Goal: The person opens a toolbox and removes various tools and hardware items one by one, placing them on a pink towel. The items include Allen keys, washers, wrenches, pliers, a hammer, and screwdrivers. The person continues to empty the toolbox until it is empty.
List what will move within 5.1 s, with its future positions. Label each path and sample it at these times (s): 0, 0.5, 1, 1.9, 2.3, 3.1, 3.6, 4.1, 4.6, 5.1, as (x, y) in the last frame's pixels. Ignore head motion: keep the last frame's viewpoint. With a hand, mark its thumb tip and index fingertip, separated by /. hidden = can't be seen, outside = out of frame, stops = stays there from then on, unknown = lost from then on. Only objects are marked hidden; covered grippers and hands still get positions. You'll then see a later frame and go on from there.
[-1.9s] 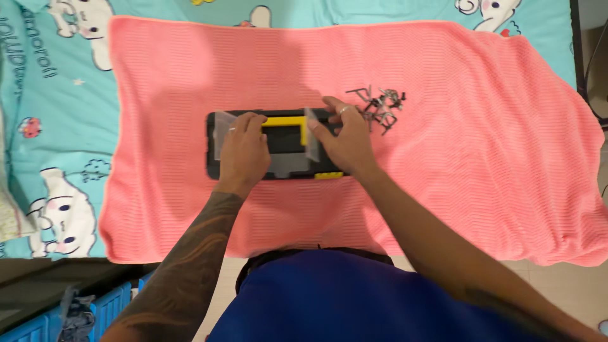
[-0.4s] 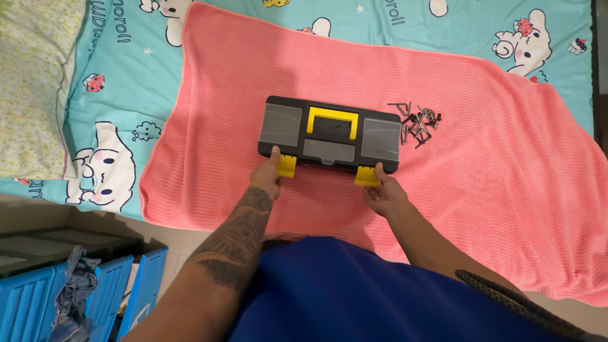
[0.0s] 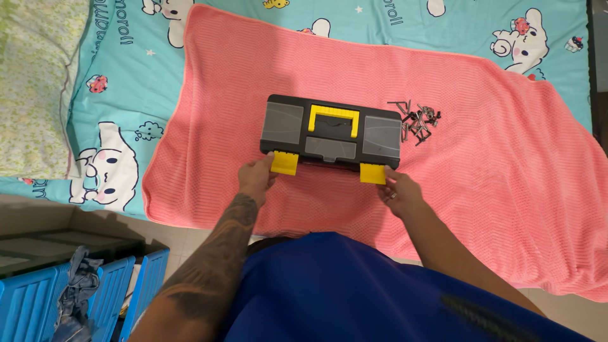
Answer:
black toolbox with yellow latches: (331, 133) (334, 140) (337, 138) (341, 99) stops
long double ring wrench: hidden hidden hidden (320, 125) (320, 125) (320, 125) (325, 125) (298, 131) (260, 144) (253, 140)
left hand: (271, 152)/(271, 161) (276, 158)/(251, 141) (276, 124)/(256, 121) (264, 41)/(291, 58) (242, 61)/(259, 74) (247, 104)/(257, 114) (272, 119)/(279, 128) (282, 97)/(308, 102) (209, 98)/(279, 111) (201, 99)/(268, 110)
right hand: (388, 168)/(387, 173) (387, 190)/(396, 143) (403, 146)/(404, 130) (396, 100)/(395, 94) (402, 112)/(417, 101) (387, 134)/(390, 128) (359, 126)/(363, 130) (349, 151)/(345, 155) (317, 152)/(313, 148) (323, 146)/(321, 140)

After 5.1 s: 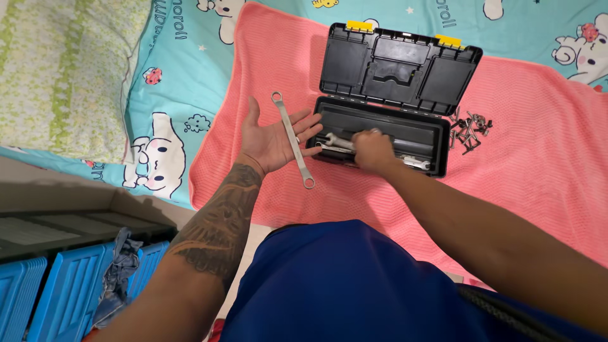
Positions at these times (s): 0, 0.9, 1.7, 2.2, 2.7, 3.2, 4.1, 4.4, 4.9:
long double ring wrench: (293, 140) (296, 150) (288, 153) (312, 157) (320, 160) (330, 160) (334, 161) (333, 161) (344, 158)
silver combination wrench: (348, 144) (286, 147) (279, 150) (311, 150) (322, 151) (335, 149) (339, 150) (338, 149) (347, 146)
silver combination wrench: hidden (338, 152) (346, 153) (318, 152) (329, 153) (344, 152) (347, 154) (346, 153) (357, 150)
shorter silver combination wrench: (411, 162) (411, 162) (411, 162) (404, 160) (398, 158) (405, 148) (326, 159) (325, 159) (337, 157)
small silver wrench: hidden hidden hidden hidden hidden hidden (404, 165) (406, 164) (348, 161)
left hand: (247, 97)/(308, 111) (249, 107)/(311, 119) (241, 113)/(305, 125) (288, 120)/(329, 127) (292, 117)/(332, 137) (290, 112)/(350, 133) (285, 114)/(353, 133) (286, 113)/(352, 133) (299, 112)/(361, 127)
right hand: (358, 150)/(356, 143) (368, 148)/(361, 143) (351, 159)/(353, 154) (361, 133)/(358, 137) (407, 163)/(404, 160) (409, 147)/(408, 147) (413, 171)/(413, 169) (423, 172)/(413, 170) (375, 147)/(369, 145)

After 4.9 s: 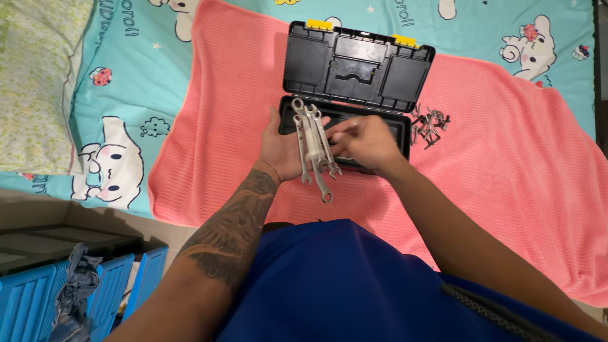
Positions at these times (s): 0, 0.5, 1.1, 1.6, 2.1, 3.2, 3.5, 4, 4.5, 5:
long double ring wrench: (312, 151) (297, 154) (299, 154) (273, 158) (245, 152) (351, 148) (408, 143) (453, 161) (436, 133) (442, 138)
silver combination wrench: (314, 139) (300, 142) (305, 143) (282, 145) (255, 141) (353, 137) (399, 134) (442, 161) (429, 138) (439, 139)
silver combination wrench: (326, 143) (311, 145) (312, 145) (288, 149) (260, 141) (367, 145) (424, 141) (457, 160) (458, 130) (464, 137)
shorter silver combination wrench: (302, 149) (287, 151) (290, 152) (265, 157) (240, 153) (334, 145) (381, 139) (433, 164) hidden hidden
small silver wrench: (317, 154) (307, 149) (306, 152) (288, 158) (266, 154) (354, 156) (397, 151) hidden hidden hidden
flat multi-size spanner: (357, 154) (356, 155) (345, 139) (272, 152) (246, 146) (346, 143) (397, 139) (443, 164) (452, 139) (462, 137)
left hand: (266, 107)/(329, 120) (248, 109)/(316, 120) (255, 108)/(317, 122) (230, 115)/(293, 123) (196, 114)/(264, 115) (302, 97)/(367, 119) (355, 87)/(418, 121) (445, 156)/(449, 158) (429, 137)/(429, 136) (426, 159)/(428, 146)
right hand: (344, 140)/(337, 138) (364, 159)/(363, 153) (350, 144)/(350, 140) (330, 140)/(326, 137) (322, 143)/(324, 140) (425, 131)/(373, 142) (477, 124)/(423, 126) (442, 152)/(436, 149) (448, 135)/(448, 129) (438, 157)/(437, 143)

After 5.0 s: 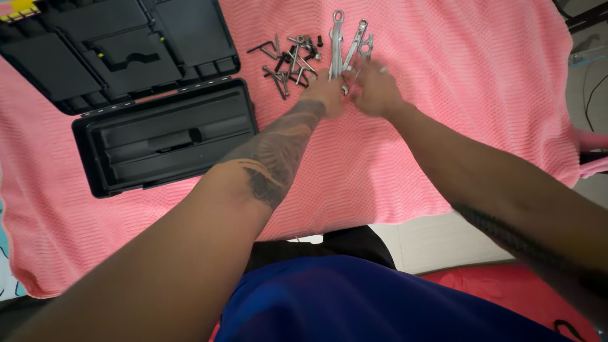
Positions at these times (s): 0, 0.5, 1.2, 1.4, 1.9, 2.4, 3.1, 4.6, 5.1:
silver combination wrench: (336, 74) (336, 88) stops
flat multi-size spanner: (367, 55) (374, 91) stops
black plastic toolbox tray: (167, 140) (167, 140) (183, 153) (176, 155) (69, 53) (150, 270) (204, 232) stops
green oil bottle with red spout: hidden hidden hidden hidden (165, 202) (165, 202) (165, 202) (149, 207) outside
left hand: (340, 99)/(339, 78) (309, 164)/(301, 147) (108, 170)/(102, 162) (106, 165)/(101, 158) outside (43, 296)/(53, 299) (124, 233)/(127, 238) (121, 176)/(151, 171) (4, 180)/(102, 192)
right hand: (352, 93)/(344, 73) (327, 115)/(332, 89) (193, 164)/(184, 138) (186, 166)/(181, 141) (86, 74)/(60, 33) (165, 285)/(157, 247) (243, 188)/(243, 181) (237, 172)/(240, 137) (184, 137)/(217, 127)

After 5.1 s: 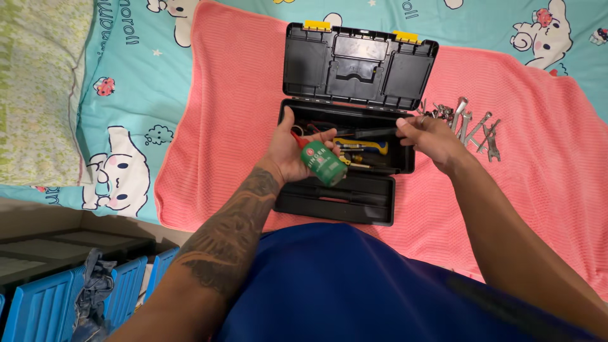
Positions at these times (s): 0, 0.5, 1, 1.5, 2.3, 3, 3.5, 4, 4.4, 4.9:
green oil bottle with red spout: (322, 161) (332, 150) (457, 133) (497, 144) (514, 139) stops
black and orange mini hacksaw: (359, 132) (359, 132) (359, 132) (359, 132) (352, 135) (364, 162) (297, 164) (291, 143) (312, 146) (301, 166)
black-handled long-nose pliers: hidden hidden hidden hidden hidden hidden hidden (390, 137) (399, 101) (317, 139)
left hand: (283, 107)/(334, 133) (289, 88)/(343, 125) (395, 118)/(394, 127) (343, 131)/(339, 139) (302, 134)/(307, 142) (350, 146)/(362, 155) (250, 133)/(289, 134) (251, 122)/(288, 118) (281, 106)/(329, 107) (275, 121)/(315, 119)
right hand: (399, 119)/(399, 125) (394, 126)/(364, 141) (439, 142)/(441, 134) (481, 159)/(497, 164) (369, 142)/(368, 131) (389, 170)/(387, 176) (344, 144)/(349, 127) (379, 133)/(384, 124) (420, 102)/(402, 110) (369, 102)/(361, 111)

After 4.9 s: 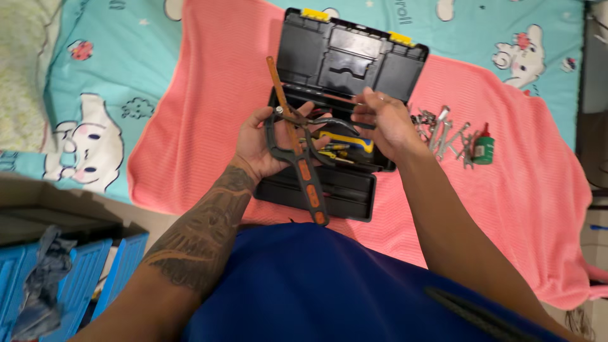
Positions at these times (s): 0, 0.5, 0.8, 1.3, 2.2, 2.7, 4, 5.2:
black and orange mini hacksaw: (297, 150) (245, 152) (252, 150) (313, 140) (429, 195) (446, 177) hidden (457, 172)
black-handled long-nose pliers: (313, 126) (256, 131) (268, 130) (342, 124) (455, 191) (461, 193) hidden (456, 188)
red and black pliers: (331, 114) (333, 114) (332, 101) (397, 112) (465, 193) (469, 197) hidden (469, 194)
small roll of black tape: (308, 121) (308, 121) (308, 121) (308, 121) (308, 121) (308, 121) (303, 134) (432, 165)
left hand: (274, 104)/(314, 106) (210, 118)/(257, 108) (217, 119)/(267, 109) (284, 81)/(347, 95) (444, 170)/(439, 176) (448, 168)/(436, 161) (257, 135)/(261, 138) (285, 124)/(287, 130)
right hand: (365, 97)/(356, 105) (332, 126)/(333, 113) (341, 110)/(347, 106) (430, 108)/(412, 118) (480, 199)/(470, 192) (472, 206)/(471, 205) (305, 152)/(305, 129) (364, 139)/(364, 132)

